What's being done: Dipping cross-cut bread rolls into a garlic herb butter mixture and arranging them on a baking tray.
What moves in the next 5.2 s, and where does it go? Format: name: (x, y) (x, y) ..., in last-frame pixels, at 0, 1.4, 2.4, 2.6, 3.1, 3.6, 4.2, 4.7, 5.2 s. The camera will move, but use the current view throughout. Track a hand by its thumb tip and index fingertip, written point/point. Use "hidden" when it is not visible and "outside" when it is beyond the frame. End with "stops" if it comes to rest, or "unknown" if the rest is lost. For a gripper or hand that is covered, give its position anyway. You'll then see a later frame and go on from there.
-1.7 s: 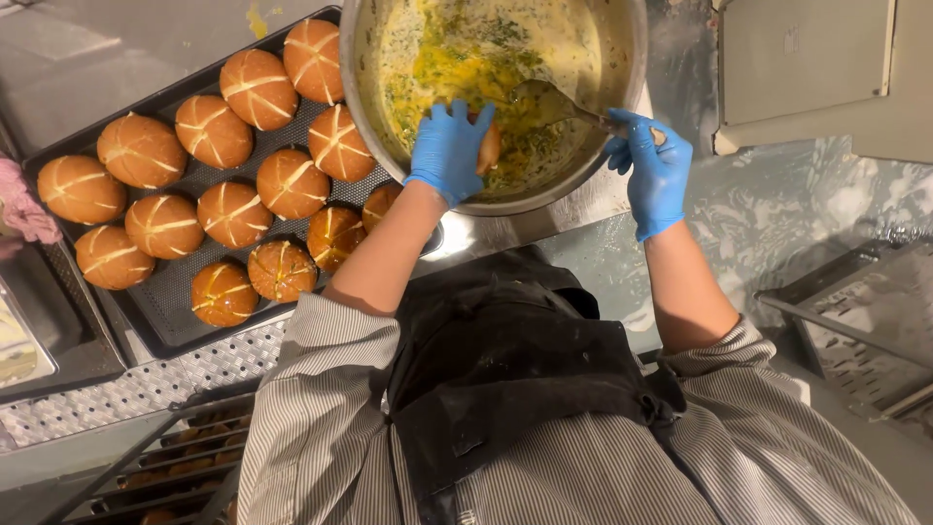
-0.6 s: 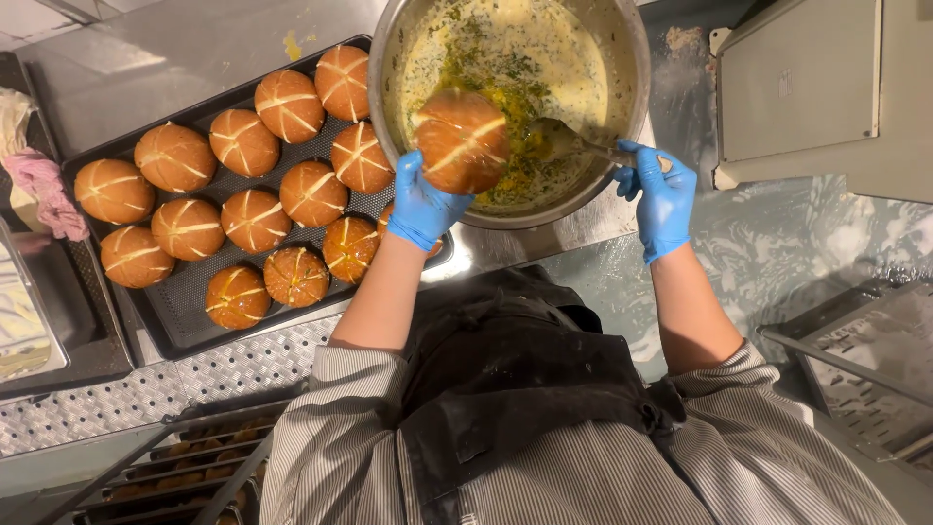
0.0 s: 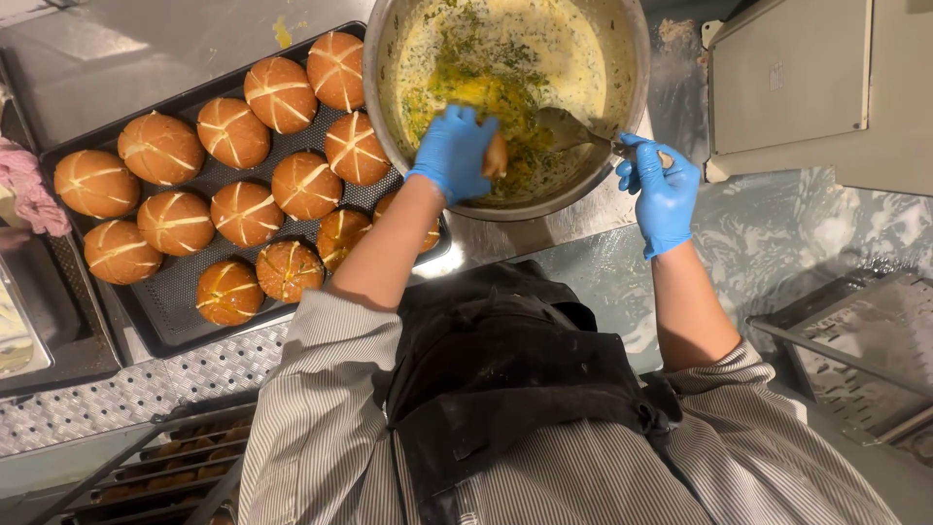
cross-cut bread roll: (481, 150) (95, 315) (171, 324) stops
cross-cut bread roll: (123, 251) (123, 251) (123, 251) (123, 251) (124, 256) (27, 266) (369, 164) (353, 174) (341, 189)
large metal spoon: (595, 139) (584, 125) (612, 136) (610, 143) (606, 160) (592, 167) (548, 181) (621, 134) (548, 130)
left hand: (478, 175)/(489, 122) (60, 353)/(78, 294) (161, 285)/(168, 268) (152, 271)/(165, 265) (124, 267)/(135, 243) (42, 299)/(59, 216) (329, 182)/(367, 140) (299, 191)/(345, 148) (301, 215)/(339, 176)
right hand: (642, 144)/(625, 142) (650, 118)/(634, 123) (665, 131)/(647, 135) (662, 139)/(644, 144) (655, 153)/(636, 153) (652, 165)/(631, 165) (573, 217)/(564, 196) (637, 142)/(628, 130) (581, 132)/(559, 130)

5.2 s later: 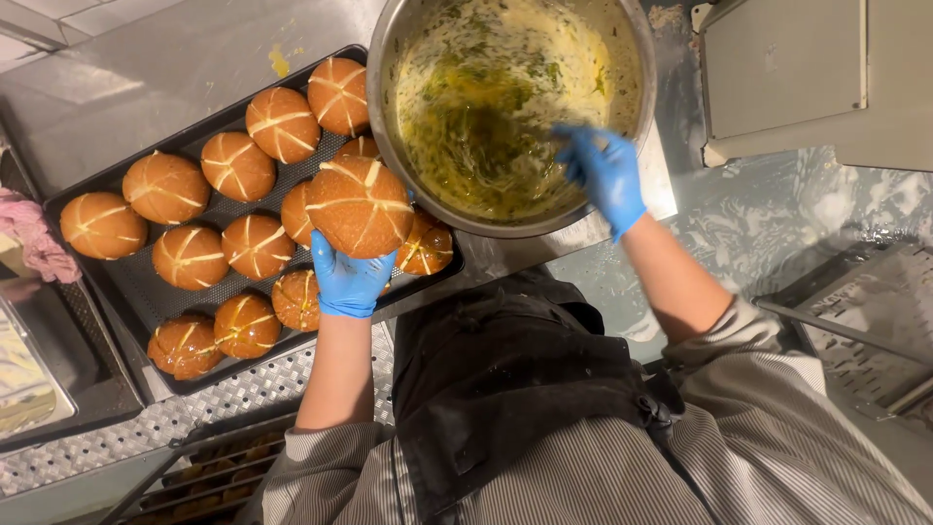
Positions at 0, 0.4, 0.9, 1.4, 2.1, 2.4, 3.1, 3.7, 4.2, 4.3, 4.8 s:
cross-cut bread roll: (359, 206) (347, 220) (349, 221) (364, 178) (490, 150) (490, 149) (486, 122) (476, 128) (226, 258) (153, 289) (168, 295)
large metal spoon: (545, 134) (552, 55) (548, 135) (572, 154) (612, 149) (614, 151) (615, 152) (608, 156) (603, 150) (609, 143) (626, 139)
left hand: (313, 233)/(344, 192) (308, 245)/(339, 201) (309, 242)/(341, 206) (306, 195)/(349, 159) (481, 183)/(487, 118) (483, 176)/(482, 123) (441, 125)/(465, 101) (451, 124)/(464, 105) (185, 283)/(212, 234) (120, 316)/(144, 270) (136, 304)/(155, 284)
right hand: (578, 134)/(556, 133) (577, 57)/(561, 50) (602, 126)/(577, 131) (602, 162)/(583, 157) (667, 159)/(648, 156) (671, 158)/(648, 154) (674, 159)/(650, 155) (666, 159)/(644, 155) (671, 151)/(653, 148) (679, 142)/(660, 142) (709, 146)/(683, 144)

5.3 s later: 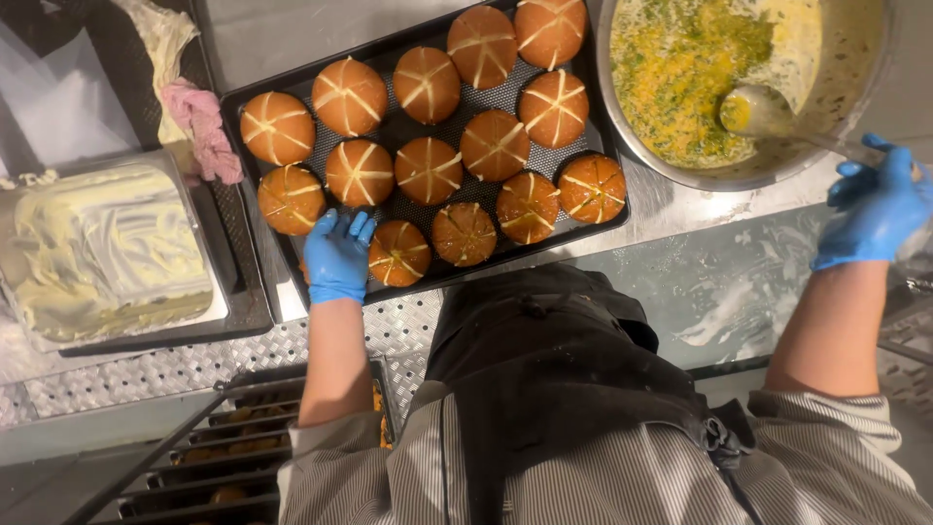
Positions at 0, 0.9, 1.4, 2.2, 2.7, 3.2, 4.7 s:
cross-cut bread roll: (359, 172) (379, 159) (390, 169) (654, 178) (738, 122) (719, 156) (688, 119)
large metal spoon: (805, 133) (795, 136) (786, 143) (780, 173) (797, 173) (824, 166) (777, 207)
left hand: (327, 213)/(337, 202) (366, 174)/(360, 158) (355, 202)/(355, 167) (564, 189)/(575, 134) (700, 144)/(682, 76) (679, 186)/(702, 125) (614, 113)/(633, 94)
right hand: (903, 151)/(871, 148) (863, 153)/(839, 146) (825, 162)/(805, 153) (814, 193)/(791, 182) (847, 195)/(825, 183) (878, 188)/(853, 176) (816, 220)/(801, 205)

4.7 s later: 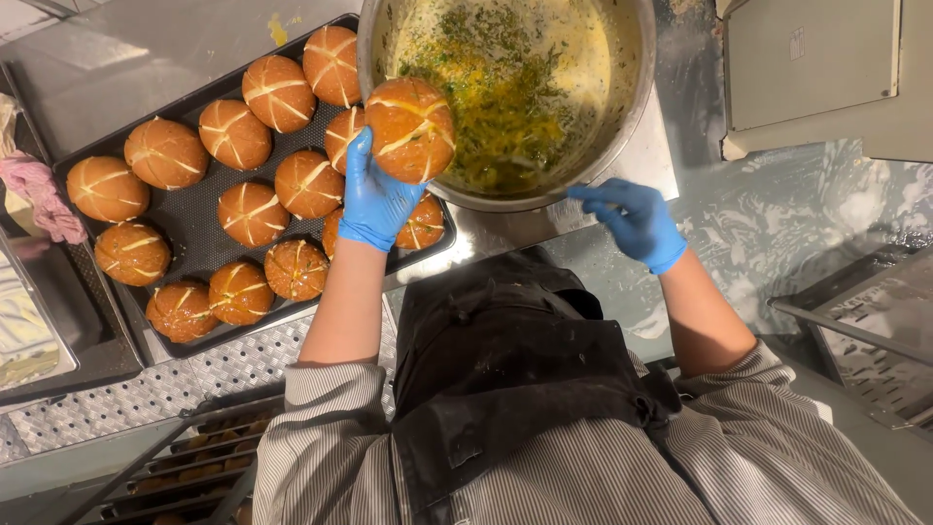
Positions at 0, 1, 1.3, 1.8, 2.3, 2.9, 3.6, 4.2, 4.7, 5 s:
cross-cut bread roll: (408, 130) (461, 125) (463, 137) (485, 147) (449, 132) (509, 164) (495, 136) (233, 231) (207, 230) (195, 234)
large metal spoon: (555, 194) (603, 121) (615, 128) (612, 119) (615, 128) (638, 129) (652, 129) (624, 126) (634, 118) (637, 124)
left hand: (362, 130)/(397, 106) (429, 121)/(444, 105) (422, 130)/(445, 109) (441, 141)/(473, 126) (434, 126)/(439, 83) (502, 173)/(503, 148) (472, 126)/(491, 126) (223, 235)/(247, 202) (196, 228)/(217, 209) (187, 249)/(208, 227)
right hand: (591, 202)/(575, 189) (647, 158)/(630, 148) (739, 134)/(718, 135) (748, 113)/(716, 120) (695, 121)/(679, 123) (722, 140)/(706, 139) (742, 137)/(717, 141) (715, 118)/(699, 122) (725, 111)/(711, 120) (728, 117)/(712, 122)

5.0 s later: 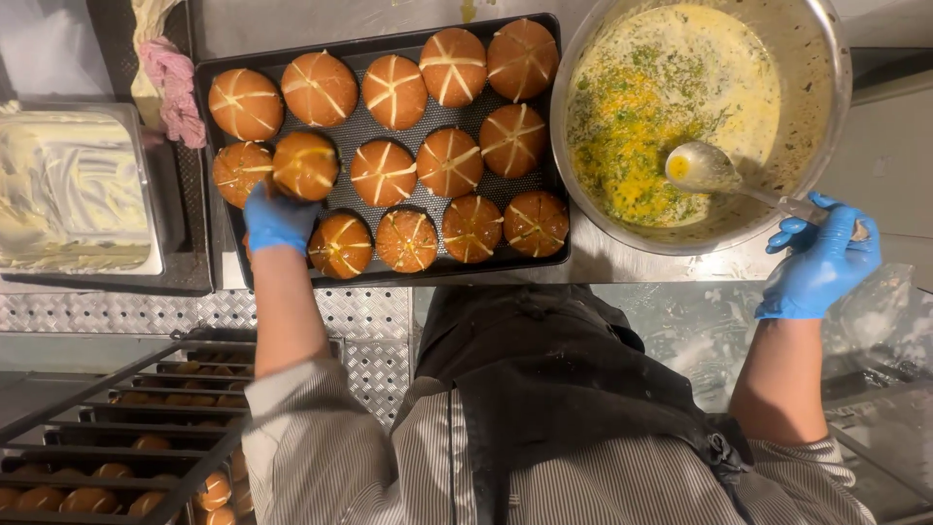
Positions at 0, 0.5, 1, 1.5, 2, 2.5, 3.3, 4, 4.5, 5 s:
cross-cut bread roll: (383, 172) (383, 172) (393, 160) (376, 146) (468, 170) (657, 146) (675, 167) (670, 179) (690, 164) (681, 171)
large metal spoon: (746, 190) (747, 134) (664, 180) (740, 185) (678, 221) (661, 216) (683, 202) (695, 209) (696, 206) (686, 206)
left hand: (267, 172)/(290, 157) (334, 182)/(350, 177) (339, 163)/(350, 153) (294, 159)/(310, 135) (327, 196)/(349, 145) (481, 139)/(514, 114) (618, 200)/(640, 136) (606, 198)/(627, 155) (616, 194)/(630, 132) (611, 198)/(623, 140)
right hand: (841, 210)/(823, 209) (777, 162)/(768, 147) (721, 187)/(693, 184) (775, 232)/(761, 216) (723, 238)/(699, 228) (705, 246)/(685, 233) (726, 222)/(705, 208) stops

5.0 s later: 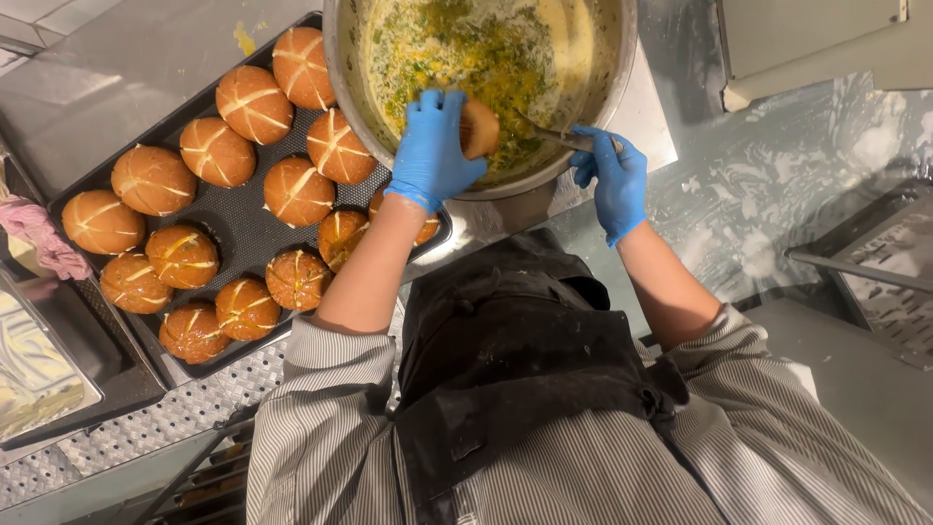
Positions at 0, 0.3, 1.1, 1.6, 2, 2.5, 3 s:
cross-cut bread roll: (466, 128) (468, 124) (442, 138) (380, 149) (395, 136) (386, 127) (403, 125)
large metal spoon: (554, 136) (558, 134) (565, 136) (564, 114) (554, 156) (571, 138) (579, 117)
left hand: (477, 160)/(460, 99) (478, 155)/(460, 95) (391, 142)/(430, 124) (333, 174)/(366, 134) (359, 159)/(389, 115) (360, 146)/(378, 109) (379, 144)/(392, 108)
right hand: (601, 135)/(580, 130) (599, 135)/(578, 128) (617, 135)/(596, 130) (610, 170)/(594, 151) (610, 174)/(591, 169) (651, 127)/(624, 133) (657, 131)/(634, 136)

